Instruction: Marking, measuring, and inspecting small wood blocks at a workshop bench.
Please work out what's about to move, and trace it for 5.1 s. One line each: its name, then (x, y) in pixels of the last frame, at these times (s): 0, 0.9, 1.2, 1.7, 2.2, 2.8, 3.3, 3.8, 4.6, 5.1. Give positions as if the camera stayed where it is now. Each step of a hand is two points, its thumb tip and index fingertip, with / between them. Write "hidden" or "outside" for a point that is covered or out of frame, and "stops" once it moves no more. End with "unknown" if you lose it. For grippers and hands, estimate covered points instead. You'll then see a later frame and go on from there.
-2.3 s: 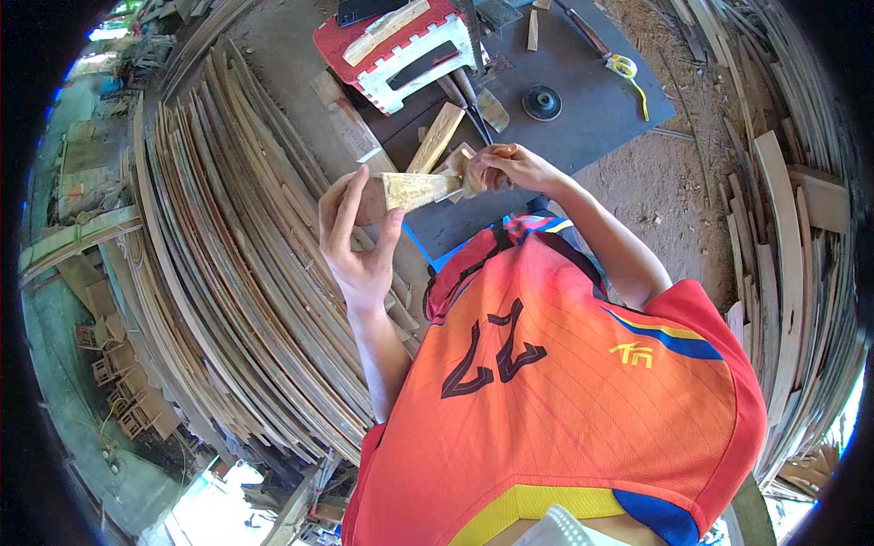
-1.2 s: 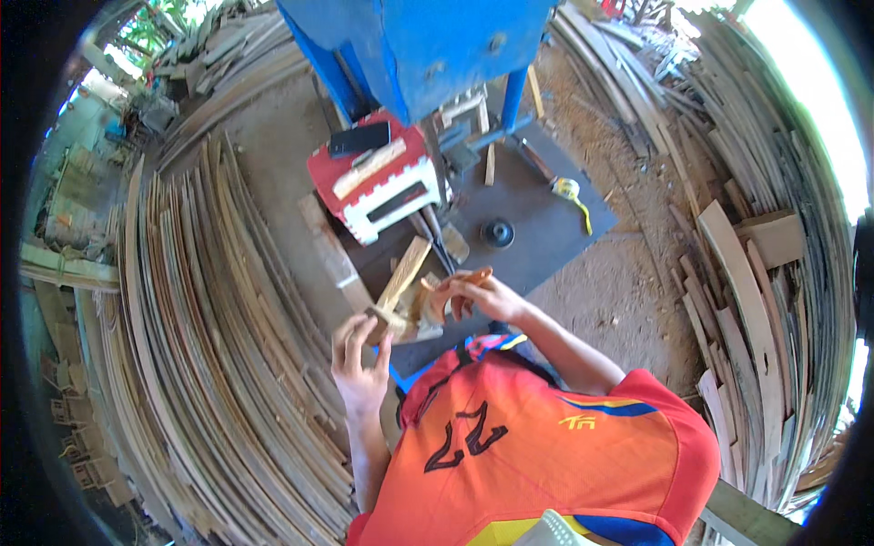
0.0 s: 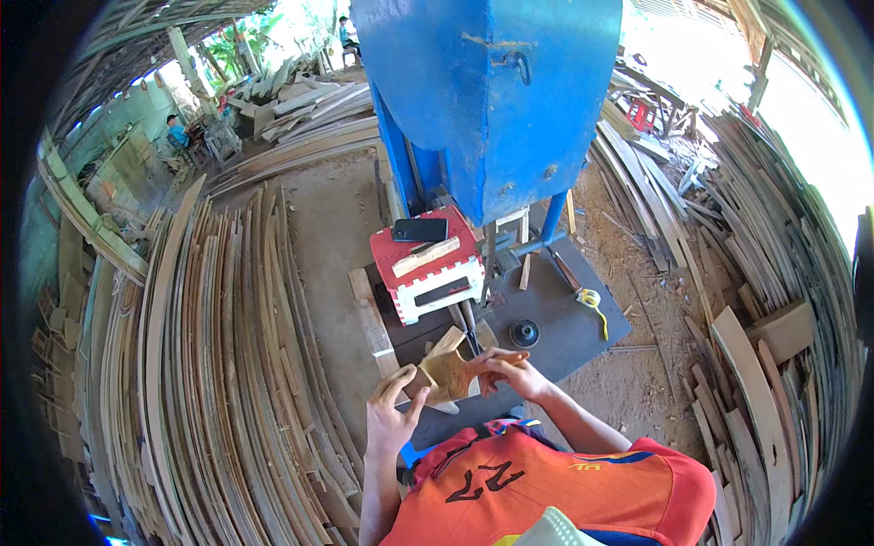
long square wooden stick: (425, 389) (426, 393) (416, 389) (418, 391) (421, 392) (415, 397) (406, 397) (408, 407) stops
wide wooden-handled paintbrush: (459, 373) (466, 387) (459, 381) (460, 378) (465, 380) (465, 408) (454, 392) (466, 402) (448, 383) (449, 389)
left hand: (426, 389)/(413, 372) (428, 390)/(413, 372) (423, 385)/(405, 369) (428, 389)/(409, 372) (427, 388)/(408, 371) (416, 399)/(399, 376) (403, 403)/(388, 380) (389, 419)/(372, 392) (399, 427)/(380, 398) (393, 422)/(374, 395)
right hand: (492, 359)/(475, 366) (472, 387)/(462, 391) (482, 370)/(468, 378) (486, 365)/(474, 374) (480, 367)/(472, 375) (468, 398)/(467, 410) (477, 379)/(465, 387) (481, 392)/(475, 393) (480, 367)/(462, 372) (476, 379)/(462, 385)

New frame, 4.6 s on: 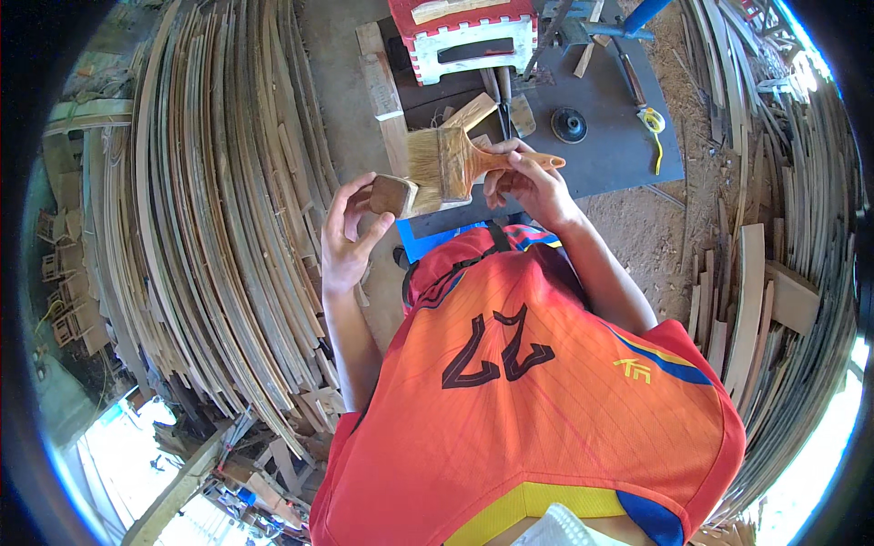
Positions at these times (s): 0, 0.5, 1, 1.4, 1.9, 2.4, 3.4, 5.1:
long square wooden stick: (397, 197) (399, 190) (387, 185) (396, 183) (406, 180) (399, 176) stops
wide wooden-handled paintbrush: (468, 162) (468, 171) (462, 167) (459, 183) (467, 150) (453, 183) (460, 202) (460, 209)
left hand: (392, 217)/(371, 175) (386, 210)/(364, 171) (385, 202)/(360, 162) (381, 196)/(359, 158) (377, 186)/(355, 150) (376, 182)/(357, 148) (374, 191)/(361, 155) (357, 179)/(341, 151)
right hand: (517, 150)/(490, 151) (507, 166)/(486, 168) (505, 158)/(483, 163) (497, 198)/(478, 183) (500, 203)/(477, 176) (497, 214)/(474, 195) (502, 220)/(483, 216) (495, 220)/(482, 221)

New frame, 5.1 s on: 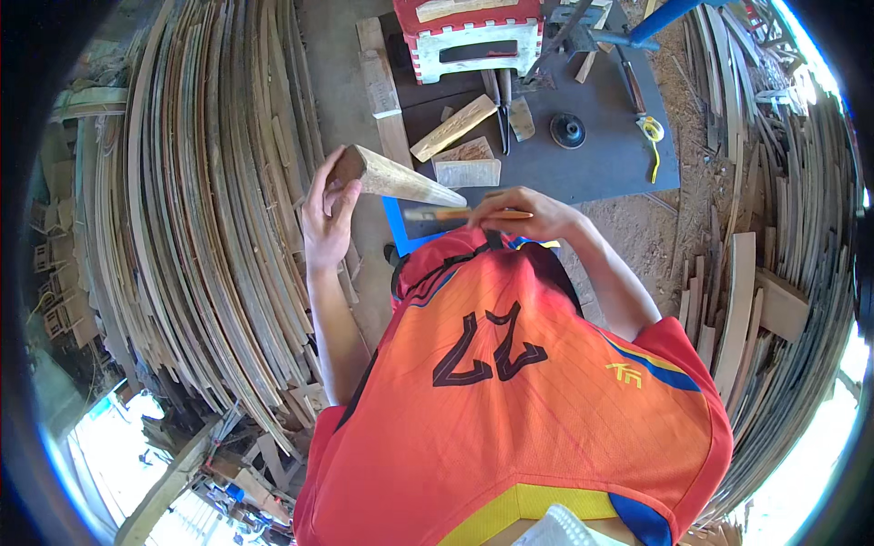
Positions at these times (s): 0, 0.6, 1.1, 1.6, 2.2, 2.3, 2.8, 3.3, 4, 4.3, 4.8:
long square wooden stick: (396, 180) (397, 173) (397, 177) (390, 176) (391, 179) (392, 177) (404, 174) (409, 172) (417, 173) (416, 181) (412, 184)
wide wooden-handled paintbrush: (457, 214) (478, 188) (468, 195) (466, 223) (489, 194) (486, 194) (470, 152) (443, 246) (461, 217) (467, 222) (482, 188)
left hand: (355, 180)/(339, 150) (358, 174)/(341, 144) (350, 173)/(335, 144) (338, 170)/(324, 150) (336, 173)/(319, 153) (338, 173)/(322, 152) (361, 169)/(342, 142) (378, 168)/(360, 138) (394, 181)/(384, 138) (394, 187)/(386, 143) (393, 185)/(375, 141)
right hand: (493, 227)/(480, 226) (491, 205)/(482, 198) (488, 226)/(477, 224) (489, 216)/(479, 212) (491, 211)/(483, 203) (493, 206)/(486, 197) (484, 212)/(467, 200) (489, 245)/(468, 237) (514, 225)/(496, 229) (510, 225)/(490, 224) (502, 224)/(479, 193)

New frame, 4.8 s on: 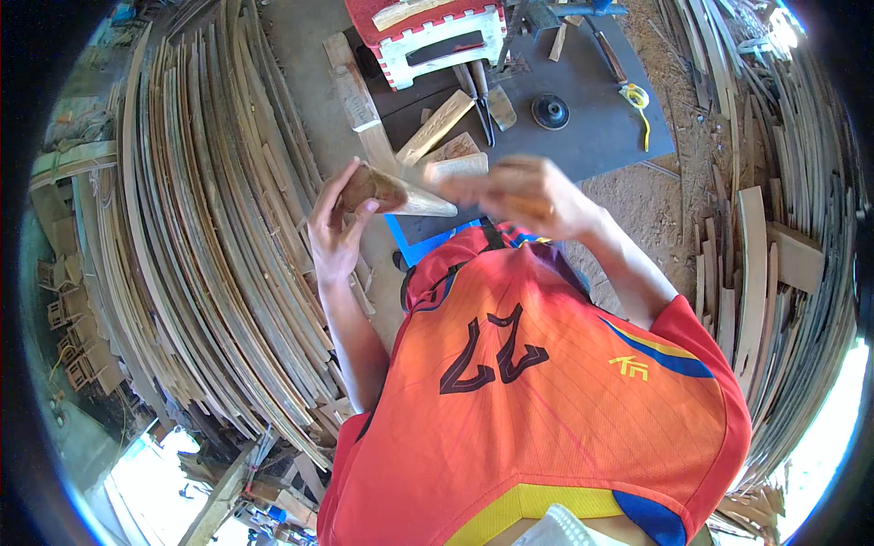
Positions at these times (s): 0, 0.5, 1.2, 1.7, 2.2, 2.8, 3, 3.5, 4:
wide wooden-handled paintbrush: (459, 187) (449, 159) (446, 158) (428, 240) (434, 175) (437, 191) (428, 241) (450, 150) (437, 244)
left hand: (375, 198)/(350, 159) (367, 204)/(352, 166) (359, 193)/(344, 163) (353, 184)/(336, 159) (361, 205)/(344, 172) (365, 204)/(349, 171) (355, 202)/(337, 171) (355, 192)/(335, 165) (350, 186)/(332, 162)
right hand: (486, 220)/(456, 193) (487, 217)/(459, 187) (479, 217)/(454, 184) (465, 248)/(440, 223) (468, 213)/(445, 184) (465, 219)/(438, 190) (471, 256)/(439, 232) (480, 207)/(464, 184) (470, 254)/(452, 236)

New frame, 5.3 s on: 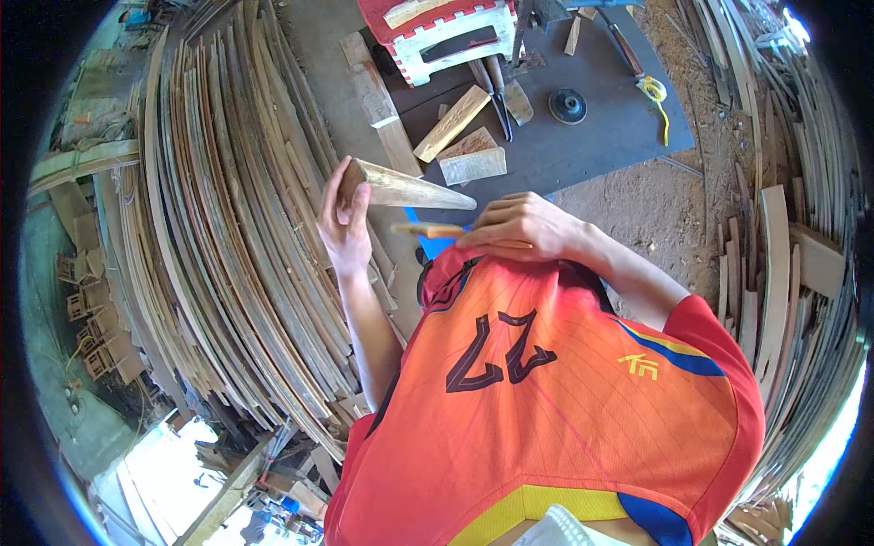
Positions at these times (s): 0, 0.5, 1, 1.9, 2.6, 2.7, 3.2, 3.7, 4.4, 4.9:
long square wooden stick: (400, 188) (391, 185) (393, 182) (396, 187) (398, 188) (399, 190) (387, 200) (378, 210) (381, 211) (385, 205)
wide wooden-handled paintbrush: (445, 232) (464, 196) (457, 197) (475, 200) (488, 183) (482, 197) (486, 212) (478, 202) (510, 191) (660, 169)
left hand: (366, 184)/(348, 160) (365, 178)/(348, 154) (367, 174)/(352, 151) (362, 184)/(345, 160) (358, 184)/(342, 161) (358, 185)/(342, 162) (333, 202)/(320, 181) (314, 220)/(305, 205) (314, 220)/(304, 210) (321, 208)/(310, 196)
right hand: (485, 246)/(466, 238) (499, 216)/(479, 208) (485, 219)/(474, 208) (503, 218)/(492, 206) (503, 217)/(490, 204) (504, 220)/(492, 208) (511, 218)/(501, 212) (502, 216)/(491, 212) (524, 198)/(522, 193) (657, 168)/(656, 167)

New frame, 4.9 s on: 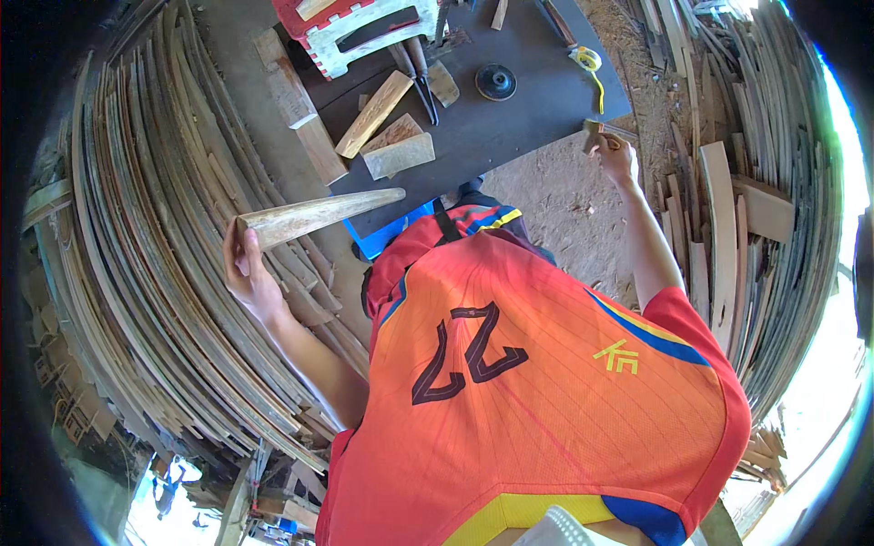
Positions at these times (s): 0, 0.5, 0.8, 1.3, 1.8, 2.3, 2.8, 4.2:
long square wooden stick: (311, 216) (316, 201) (314, 199) (317, 193) (314, 195) (313, 193) (284, 210) (298, 237)
wide wooden-handled paintbrush: (597, 135) (472, 151) (586, 121) (537, 105) (590, 116) (497, 154) (470, 162) (564, 133)
left hand: (246, 232)/(233, 220) (249, 210)/(237, 197) (247, 207)/(236, 193) (253, 194)/(241, 179) (259, 196)/(244, 183) (264, 191)/(245, 178) (279, 222)/(236, 200) (310, 247)/(263, 224)
right hand: (593, 135)/(592, 133) (490, 151)/(484, 150) (599, 130)/(595, 129) (558, 112)/(551, 107) (603, 119)/(597, 118) (525, 147)/(516, 145) (490, 161)/(481, 159) (574, 137)/(568, 133)

